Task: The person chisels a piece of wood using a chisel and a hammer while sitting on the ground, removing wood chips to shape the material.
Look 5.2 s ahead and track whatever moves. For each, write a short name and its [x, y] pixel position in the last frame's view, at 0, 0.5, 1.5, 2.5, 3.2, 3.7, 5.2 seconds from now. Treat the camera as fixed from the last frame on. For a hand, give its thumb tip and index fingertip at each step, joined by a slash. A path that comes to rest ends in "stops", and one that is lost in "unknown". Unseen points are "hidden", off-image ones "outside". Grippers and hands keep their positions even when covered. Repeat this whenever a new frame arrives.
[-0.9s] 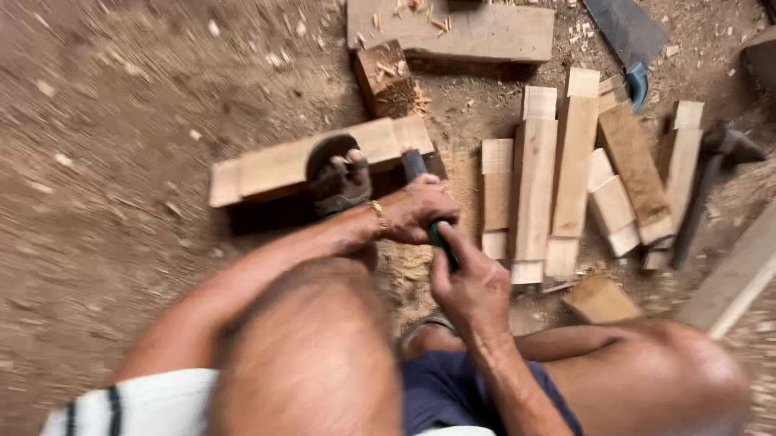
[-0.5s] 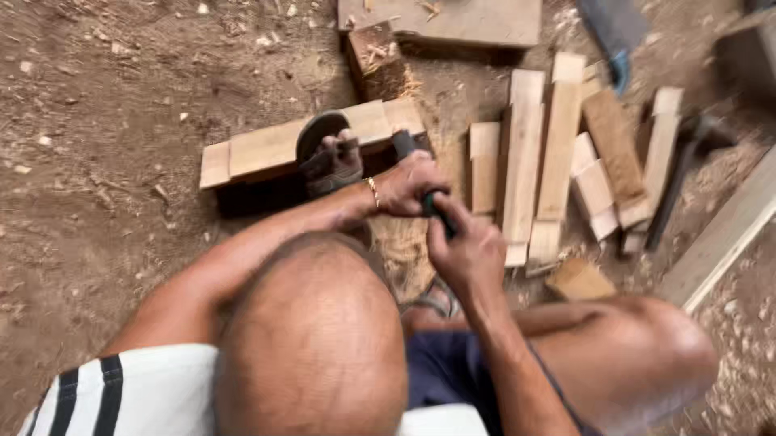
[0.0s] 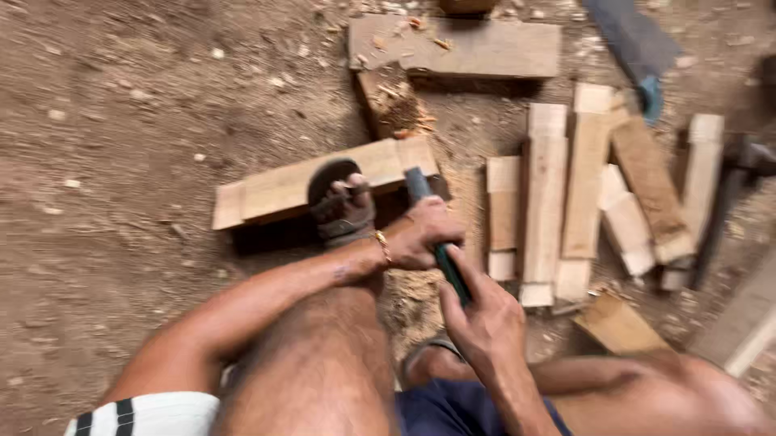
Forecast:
chisel with green handle: [436, 234] [435, 238] [440, 228] [440, 236] [437, 206] [418, 213] [433, 229]
left hand: [451, 258]/[454, 252] [446, 272]/[452, 265] [456, 261]/[463, 253] [437, 222]/[435, 209] [446, 235]/[448, 220] [435, 254]/[440, 231] [462, 255]/[454, 250]
right hand: [450, 286]/[457, 250] [443, 285]/[448, 255] [445, 270]/[449, 244] [440, 256]/[441, 231] [438, 231]/[443, 203] [424, 248]/[427, 223] [442, 265]/[449, 238]

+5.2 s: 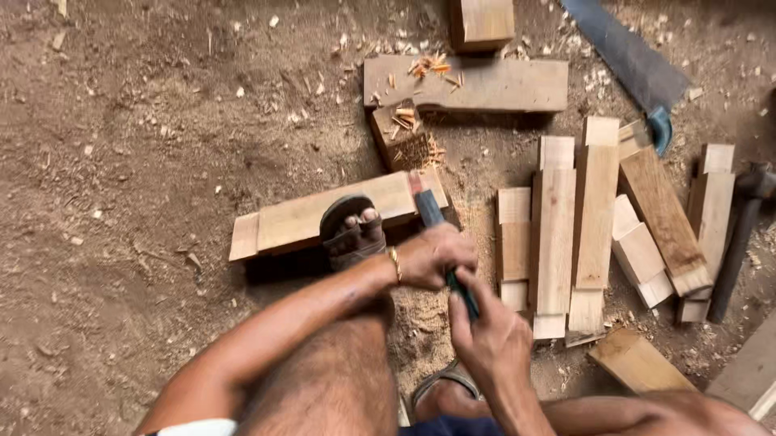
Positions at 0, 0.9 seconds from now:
left hand: [473, 277]/[465, 273] [468, 269]/[455, 259]
right hand: [452, 289]/[459, 262] [447, 262]/[454, 244]

